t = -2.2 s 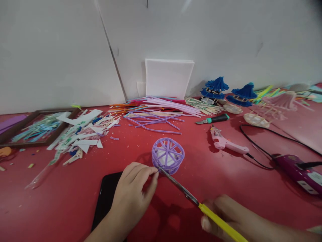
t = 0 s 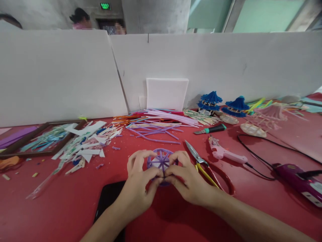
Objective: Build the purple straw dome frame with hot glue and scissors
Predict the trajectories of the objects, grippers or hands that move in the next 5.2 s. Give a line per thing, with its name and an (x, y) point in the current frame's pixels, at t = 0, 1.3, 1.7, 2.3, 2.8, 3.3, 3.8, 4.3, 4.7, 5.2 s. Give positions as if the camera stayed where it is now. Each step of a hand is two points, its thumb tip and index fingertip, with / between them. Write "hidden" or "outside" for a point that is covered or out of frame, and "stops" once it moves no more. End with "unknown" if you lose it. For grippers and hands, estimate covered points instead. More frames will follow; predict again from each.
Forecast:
left hand: (156, 176)/(160, 178) (158, 174)/(163, 176) (158, 175)/(164, 177) (154, 175)/(158, 170) (156, 177)/(161, 176) (155, 177)/(161, 177) (156, 176)/(162, 177) (154, 176)/(159, 177) (154, 177)/(160, 177) (154, 176)/(160, 174)

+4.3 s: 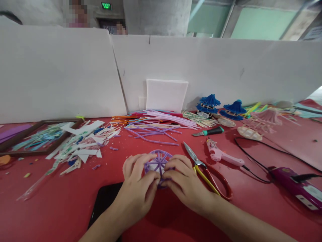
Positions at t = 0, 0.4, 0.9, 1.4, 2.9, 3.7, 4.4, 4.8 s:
left hand: (152, 177)/(158, 178) (152, 178)/(159, 178) (152, 177)/(158, 175) (156, 177)/(158, 176) (156, 177)/(161, 180) (157, 179)/(158, 172) (158, 179)/(163, 186) (157, 180)/(159, 177)
right hand: (166, 176)/(162, 179) (166, 179)/(163, 180) (166, 178)/(162, 177) (168, 177)/(162, 176) (172, 175)/(165, 182) (173, 176)/(168, 174) (171, 180)/(168, 184) (171, 176)/(165, 175)

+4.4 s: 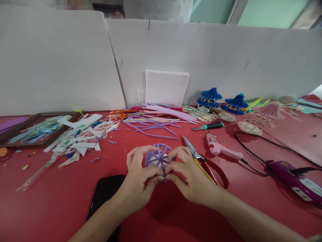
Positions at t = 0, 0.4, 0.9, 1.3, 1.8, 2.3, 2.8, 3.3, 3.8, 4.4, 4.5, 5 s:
left hand: (156, 172)/(161, 178) (155, 173)/(158, 170) (157, 172)/(160, 170) (159, 175)/(162, 174) (158, 173)/(160, 172) (159, 176)/(162, 175) (156, 172)/(162, 176) (152, 170)/(160, 171) (151, 171)/(157, 172) (153, 170)/(160, 170) (154, 170)/(160, 170) (155, 171)/(161, 173)
right hand: (170, 173)/(167, 177) (170, 169)/(164, 168) (168, 171)/(165, 174) (171, 171)/(165, 176) (172, 167)/(167, 165) (169, 172)/(166, 174) (170, 172)/(166, 177) (171, 169)/(168, 172) (170, 170)/(167, 172) (169, 173)/(167, 169) (170, 172)/(167, 170) (167, 172)/(166, 175)

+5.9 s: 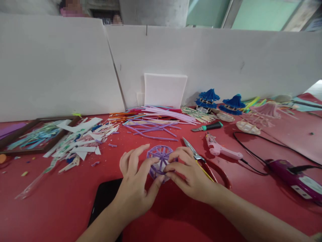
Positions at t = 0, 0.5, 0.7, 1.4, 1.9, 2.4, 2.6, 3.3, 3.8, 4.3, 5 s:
left hand: (158, 175)/(158, 165) (159, 174)/(163, 170) (159, 173)/(163, 169) (161, 174)/(163, 170) (158, 175)/(160, 167) (159, 177)/(160, 166) (159, 175)/(156, 162) (153, 168)/(156, 165) (155, 171)/(160, 172) (152, 171)/(157, 173) (157, 174)/(160, 174)
right hand: (169, 172)/(164, 174) (182, 163)/(184, 171) (178, 161)/(175, 167) (183, 159)/(183, 170) (146, 136)/(146, 141) (112, 130)/(116, 132) (126, 139)/(115, 121) (175, 169)/(171, 165) (167, 176)/(165, 176) (168, 177)/(165, 175) (168, 176)/(166, 178)

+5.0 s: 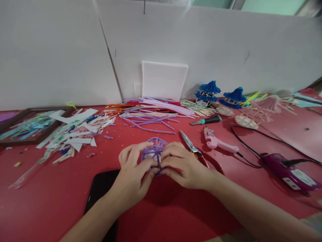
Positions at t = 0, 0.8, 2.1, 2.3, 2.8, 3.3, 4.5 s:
left hand: (152, 166)/(155, 166) (154, 166)/(156, 161) (147, 162)/(153, 165) (151, 164)/(155, 169) (147, 164)/(148, 146) (143, 160)/(145, 140) (151, 165)/(156, 163)
right hand: (163, 168)/(161, 170) (163, 166)/(161, 168) (163, 164)/(158, 168) (163, 166)/(161, 172) (164, 164)/(162, 141) (166, 157)/(159, 150) (164, 164)/(160, 166)

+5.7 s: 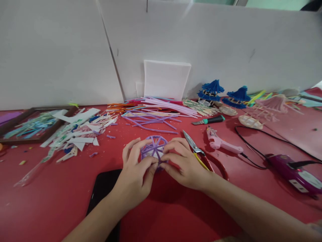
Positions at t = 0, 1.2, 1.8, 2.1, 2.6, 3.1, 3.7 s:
long purple pipe cleaner: hidden hidden (143, 122) (145, 109) (148, 87) (184, 42) (162, 102)
left hand: (152, 163)/(157, 163) (155, 165)/(138, 137) (140, 149)/(141, 142) (128, 144)/(135, 150) (140, 152)/(140, 161) (148, 160)/(150, 156) (156, 167)/(156, 163)
right hand: (163, 163)/(161, 162) (169, 153)/(166, 138) (155, 116)/(156, 113) unknown

